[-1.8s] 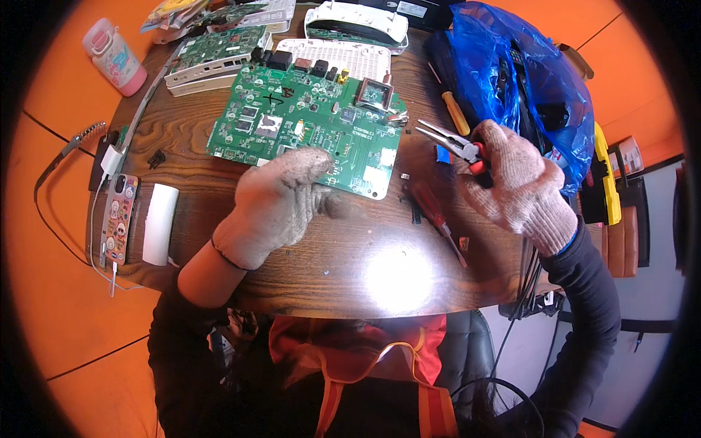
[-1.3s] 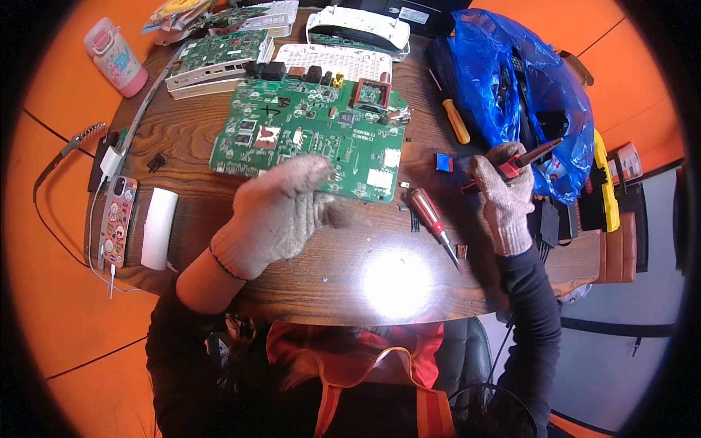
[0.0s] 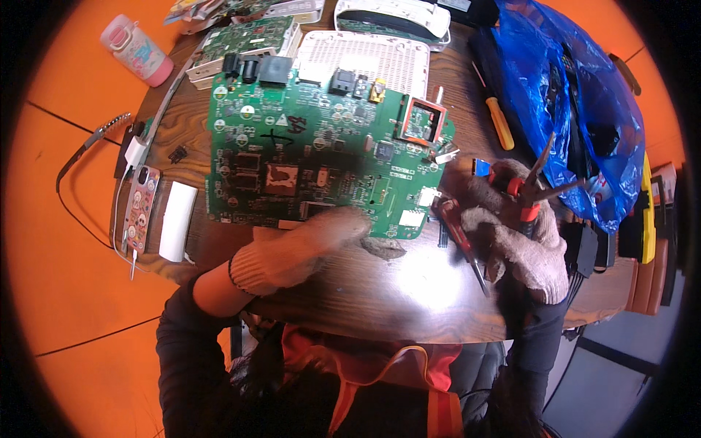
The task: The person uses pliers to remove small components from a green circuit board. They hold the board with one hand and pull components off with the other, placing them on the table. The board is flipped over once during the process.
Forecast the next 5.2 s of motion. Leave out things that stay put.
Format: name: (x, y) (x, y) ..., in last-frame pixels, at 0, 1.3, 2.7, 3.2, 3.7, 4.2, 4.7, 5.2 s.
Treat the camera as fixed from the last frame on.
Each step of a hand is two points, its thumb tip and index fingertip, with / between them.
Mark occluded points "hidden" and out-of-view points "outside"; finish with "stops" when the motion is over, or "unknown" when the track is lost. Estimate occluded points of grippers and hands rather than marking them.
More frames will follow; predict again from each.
green circuit board: (323, 151) (324, 163) (341, 158) (334, 140) (325, 144) (335, 150) (336, 152) (320, 144)
red-handled needle-nose pliers: (531, 194) (494, 190) (482, 200) (505, 203) (510, 185) (539, 199) (542, 209) (483, 162)
small crumpled metal piece: (442, 154) (438, 182) (439, 183) (449, 164) (429, 128) (435, 150) (442, 163) (418, 153)
left hand: (343, 238)/(360, 227) (327, 246)/(356, 241) (337, 197)/(374, 189) (345, 207)/(365, 187) (328, 173)/(378, 155) (336, 188)/(378, 180) (347, 200)/(376, 180) (361, 203)/(360, 179)
right hand: (502, 231)/(502, 162) (499, 197)/(518, 147) (493, 213)/(496, 181) (497, 217)/(510, 203) (499, 195)/(508, 178) (509, 212)/(507, 201) (528, 218)/(534, 179) (510, 165)/(509, 127)

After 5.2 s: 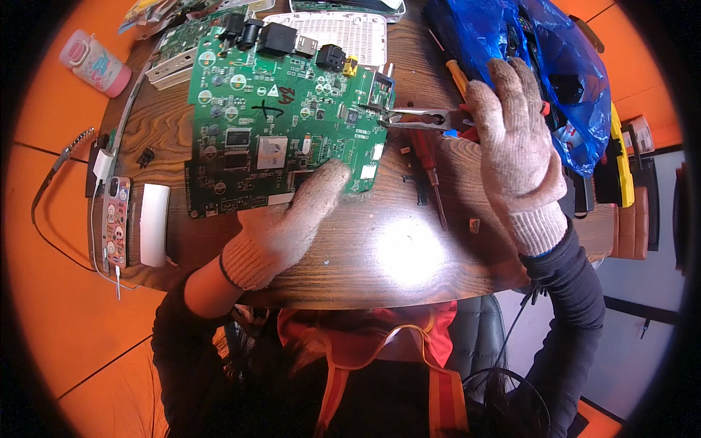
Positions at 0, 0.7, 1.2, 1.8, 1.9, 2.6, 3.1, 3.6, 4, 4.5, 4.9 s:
green circuit board: (287, 120) (276, 111) (261, 121) (258, 95) (256, 103) (290, 139) (296, 150) (268, 89) (274, 91) (286, 100) (291, 107)
red-handled needle-nose pliers: (451, 119) (415, 108) (389, 122) (406, 105) (402, 104) (408, 155) (406, 195) (444, 163) (454, 163) (528, 141) (486, 136)
small crumpled metal piece: (386, 117) hidden hidden hidden hidden hidden hidden (353, 75) (353, 75) (367, 98) (381, 109)
left hand: (336, 173)/(332, 150) (322, 151)/(325, 133) (306, 156)/(298, 131) (298, 133)/(295, 120) (302, 139)/(297, 121) (303, 159)/(293, 112) (295, 171)/(296, 138) (281, 124)/(313, 108) (279, 113)/(314, 103) (288, 127)/(315, 123) (294, 134)/(317, 123)
right hand: (478, 120)/(473, 82) (444, 115)/(436, 87) (398, 165)/(398, 142) (428, 126)/(434, 101) (428, 123)/(432, 99) (390, 222)/(408, 215) (387, 245)/(383, 232) (466, 182)/(442, 202) (467, 174)/(423, 192) (505, 157)/(503, 140) (486, 173)/(490, 140)

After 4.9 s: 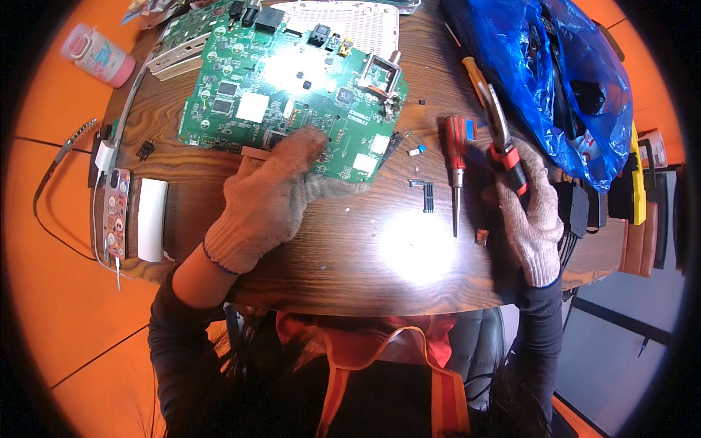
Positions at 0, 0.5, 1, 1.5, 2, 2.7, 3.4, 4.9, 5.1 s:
green circuit board: (294, 101) (301, 107) (290, 116) (294, 121) (300, 130) (308, 133) (295, 131) (289, 133) (287, 124)
red-handled needle-nose pliers: (502, 140) (532, 98) (482, 143) (459, 157) (463, 163) (455, 178) (470, 170) (460, 199) (457, 211)
small crumpled metal piece: (390, 106) (375, 87) (373, 106) (382, 137) (391, 145) (394, 148) (411, 149) (416, 175) (430, 162)
left hand: (295, 130)/(322, 118) (280, 119)/(320, 111) (282, 139)/(313, 131) (294, 163)/(302, 136) (292, 191)/(303, 156) (283, 182)/(300, 160) (281, 217)/(315, 183) (281, 225)/(308, 188) (281, 223)/(309, 187)
right hand: (499, 181)/(506, 146) (543, 160)/(502, 102) (476, 168)/(485, 152) (470, 178)/(481, 167) (482, 176)/(478, 132) (458, 204)/(463, 166) (488, 180)/(482, 140) (451, 216)/(456, 182) (427, 232)/(435, 206)

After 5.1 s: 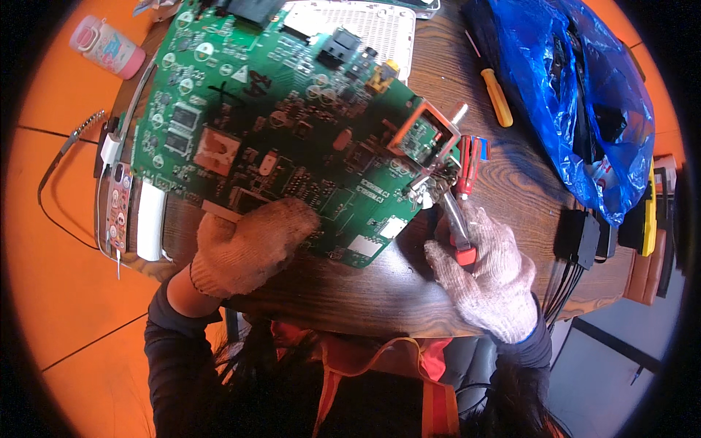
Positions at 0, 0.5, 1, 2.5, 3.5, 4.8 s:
green circuit board: (290, 131) (309, 120) (292, 115) (253, 125) (263, 110) (275, 119)
red-handled needle-nose pliers: (461, 235) (489, 212) (459, 204) (445, 147) (462, 178) (462, 160)
small crumpled metal piece: (438, 182) (505, 115) hidden hidden (428, 167) (428, 167)
left hand: (279, 232)/(308, 200) (290, 197)/(318, 165) (272, 163)/(297, 157) (305, 179)/(303, 154) (283, 144)/(326, 117) (280, 192)/(312, 163)
right hand: (427, 255)/(439, 229) (476, 258)/(451, 247) (452, 232)/(414, 216) (461, 171)/(454, 123) (437, 224)/(429, 176) (460, 191)/(467, 152)

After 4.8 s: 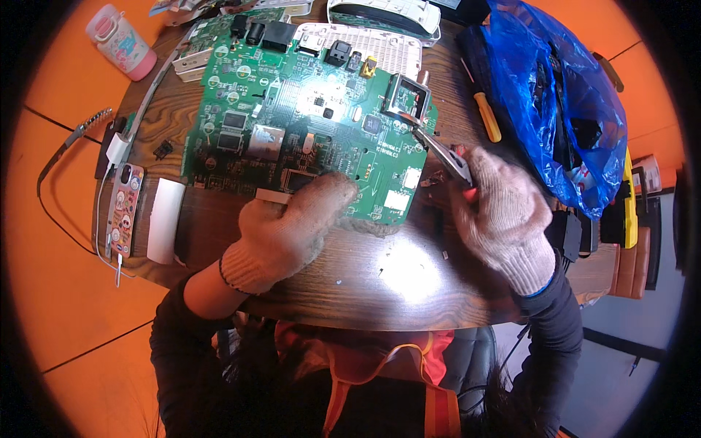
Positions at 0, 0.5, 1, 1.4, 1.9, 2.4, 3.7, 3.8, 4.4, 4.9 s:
green circuit board: (307, 129) (307, 147) (322, 125) (321, 127) (305, 129) (292, 130) (341, 148) (340, 150) (342, 157) (337, 137)
red-handled needle-nose pliers: (460, 171) (461, 252) (480, 210) (466, 206) (456, 160) (429, 161) (497, 168) (490, 171) (480, 195) (475, 245)
left hand: (310, 195)/(338, 171) (337, 199)/(369, 190) (321, 150)/(365, 147) (329, 157)/(368, 142) (321, 171)/(344, 147) (337, 172)/(341, 151) (330, 182)/(379, 174) (327, 183)/(376, 171) (337, 216)/(360, 193) (327, 195)/(356, 183)
right hand: (459, 197)/(464, 163) (462, 314)/(440, 303) (454, 243)/(439, 215) (443, 248)/(444, 200) (467, 184)/(470, 139) (426, 184)/(436, 155) (519, 185)/(512, 150) (516, 182)/(507, 150) (499, 200)/(492, 170) (451, 289)/(456, 281)

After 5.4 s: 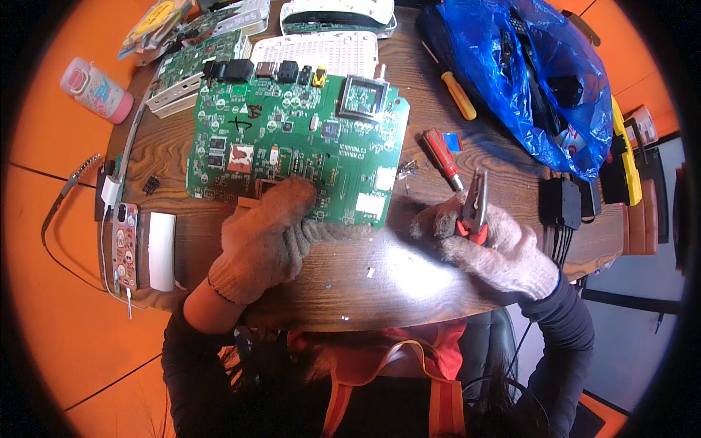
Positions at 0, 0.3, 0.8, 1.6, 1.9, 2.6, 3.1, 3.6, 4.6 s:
green circuit board: (294, 146) (297, 149) (295, 147) (289, 148) (286, 151) (291, 156) (285, 157) (277, 152) (256, 170)
red-handled needle-nose pliers: (474, 214) (474, 215) (473, 219) (547, 167) (528, 169) (511, 187) (437, 141) (439, 130) (417, 178)
left hand: (296, 184)/(330, 154) (304, 191)/(327, 158) (272, 197)/(304, 179) (267, 194)/(296, 175) (250, 196)/(290, 187) (281, 194)/(297, 180) (293, 201)/(310, 182) (299, 194)/(315, 164) (293, 200)/(304, 177)
right hand: (451, 255)/(441, 238) (445, 248)/(442, 217) (454, 254)/(454, 214) (518, 193)/(523, 157) (500, 191)/(508, 160) (475, 196)/(486, 163) (456, 157)/(458, 112) (452, 144)/(458, 106) (396, 232)/(397, 201)

